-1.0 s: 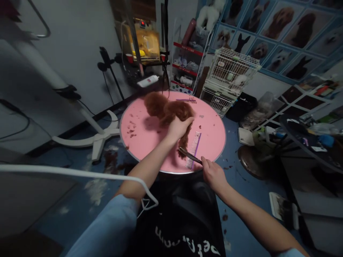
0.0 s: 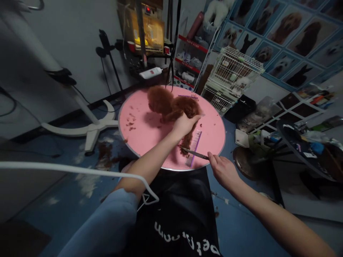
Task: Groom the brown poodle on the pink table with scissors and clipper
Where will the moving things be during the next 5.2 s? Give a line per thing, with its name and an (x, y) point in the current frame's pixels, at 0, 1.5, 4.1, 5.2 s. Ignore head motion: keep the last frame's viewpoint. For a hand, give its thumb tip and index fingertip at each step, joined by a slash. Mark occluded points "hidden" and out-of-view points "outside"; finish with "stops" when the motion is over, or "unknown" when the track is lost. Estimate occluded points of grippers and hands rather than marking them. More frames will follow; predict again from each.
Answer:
brown poodle: (177, 109) (181, 110) (163, 123) (170, 127)
purple-spined metal comb: (195, 148) (195, 148) (195, 148) (171, 153)
curved steel grooming scissors: (197, 154) (178, 167) (187, 155) (183, 174)
left hand: (200, 115)/(189, 113) (204, 117)/(194, 115) (146, 130)/(158, 129) (165, 130)/(165, 133)
right hand: (216, 163)/(207, 153) (168, 180)/(172, 169) (192, 158)/(197, 158) (191, 165)/(187, 165)

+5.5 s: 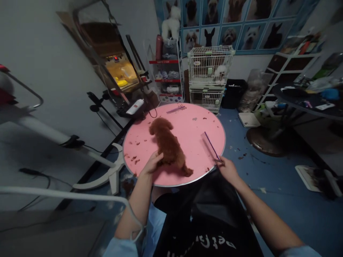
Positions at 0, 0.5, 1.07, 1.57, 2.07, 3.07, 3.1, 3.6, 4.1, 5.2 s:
brown poodle: (168, 146) (173, 147) (175, 143) (177, 140) (179, 139) (179, 140) (179, 140) (179, 142) (177, 140) (171, 133)
purple-spined metal comb: (212, 148) (214, 152) (214, 152) (214, 152) (214, 152) (214, 152) (214, 152) (214, 152) (214, 152) (196, 147)
curved steel grooming scissors: (215, 160) (183, 161) (182, 143) (206, 132) (185, 165) (182, 166) (180, 166) (176, 159) (178, 160) (197, 150)
left hand: (166, 154)/(169, 149) (173, 156)/(169, 157) (174, 147)/(174, 144) (189, 139)/(188, 144) (185, 132)/(182, 137) (185, 133)/(185, 137) (185, 133)/(185, 136) (187, 132)/(187, 135) (185, 129)/(185, 133) (171, 136)/(169, 138)
right hand: (217, 163)/(212, 162) (185, 155)/(184, 160) (189, 145)/(189, 148) (192, 143)/(195, 142) (179, 172)/(180, 163) (175, 175)/(178, 165) (174, 176)/(176, 167) (170, 170)/(171, 166) (170, 173)/(172, 163) (188, 153)/(188, 155)

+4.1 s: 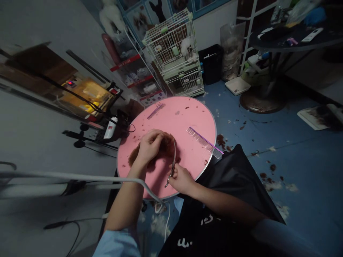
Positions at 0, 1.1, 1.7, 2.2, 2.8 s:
brown poodle: (159, 150) (152, 143) (155, 144) stops
purple-spined metal comb: (205, 142) (185, 145) (188, 130) (186, 125) (183, 123)
curved steel grooming scissors: (173, 165) (189, 146) (192, 133) (188, 131) (189, 128)
left hand: (162, 135)/(165, 138) (152, 147)/(153, 149) (155, 144)/(155, 147) stops
right hand: (169, 182)/(168, 171) (180, 154)/(181, 156) (180, 142)/(181, 141) (176, 141)/(179, 141) (173, 138)/(175, 141)

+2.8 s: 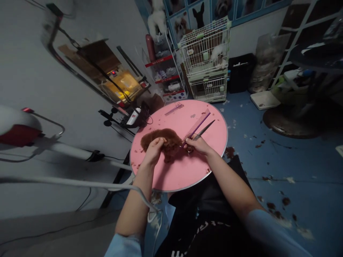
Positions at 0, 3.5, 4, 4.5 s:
brown poodle: (165, 141) (157, 141) stops
purple-spined metal comb: (195, 128) (205, 149) stops
black and white electric clipper: hidden hidden (56, 233) (143, 177)
right hand: (183, 139)/(184, 142) (124, 173)/(128, 174) (84, 210)/(93, 213) (131, 174)/(139, 172)

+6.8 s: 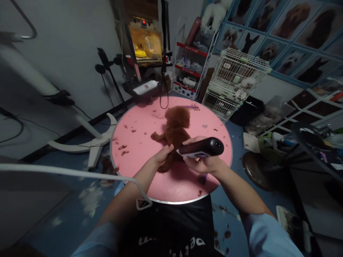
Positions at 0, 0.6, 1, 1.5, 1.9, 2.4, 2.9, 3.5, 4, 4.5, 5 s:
brown poodle: (175, 136) (176, 138) (180, 137) (192, 142) (194, 138) (195, 142) (187, 141) (199, 136) (204, 140) (209, 145) (210, 142)
black and white electric clipper: (200, 148) (198, 168) (211, 160) (219, 163) (215, 160) (208, 161) (203, 177) (214, 168) (214, 171) (208, 179) (218, 188)
left hand: (175, 145)/(181, 146) (176, 147)/(174, 152) (193, 155)/(191, 158) (193, 141)/(189, 146) (192, 144)/(186, 148) (186, 139)/(182, 144) (182, 161)/(184, 160) (185, 146)/(186, 149) (197, 146)/(196, 150) (206, 148)/(202, 153) (201, 145)/(201, 149)
right hand: (181, 161)/(179, 150) (193, 167)/(189, 160) (210, 155)/(205, 154) (213, 163)/(213, 158) (207, 164)/(207, 154) (200, 161)/(202, 154) (203, 168)/(199, 173) (209, 165)/(208, 162) (204, 170)/(211, 164) (198, 178)/(206, 169) (206, 182)/(213, 173)

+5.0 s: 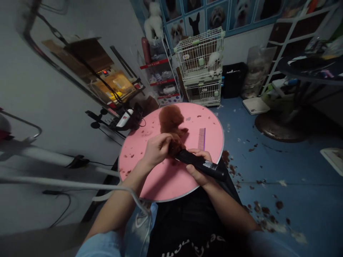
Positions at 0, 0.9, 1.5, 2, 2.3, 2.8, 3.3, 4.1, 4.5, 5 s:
brown poodle: (173, 131) (178, 135) (180, 130) (178, 132) (178, 134) (176, 136) (178, 136) (178, 134) stops
black and white electric clipper: (200, 164) (205, 168) (209, 159) (194, 167) (197, 170) (190, 170) (178, 187) (199, 171) (202, 157) (198, 149)
left hand: (169, 137)/(174, 141) (164, 146)/(164, 151) (168, 141)/(170, 146) (169, 141)/(172, 145) (172, 141)/(173, 146) (170, 139)/(171, 145) (172, 140)/(171, 144) (172, 138)/(170, 142) (170, 137)/(169, 142) (170, 135)/(168, 140)
right hand: (185, 165)/(193, 154) (197, 169)/(200, 162) (206, 157)/(208, 156) (183, 167)/(190, 158) (184, 168)/(192, 160) (180, 174)/(185, 165) (171, 185)/(171, 184) (186, 174)/(191, 164) (197, 155)/(197, 151) (195, 146)/(196, 146)

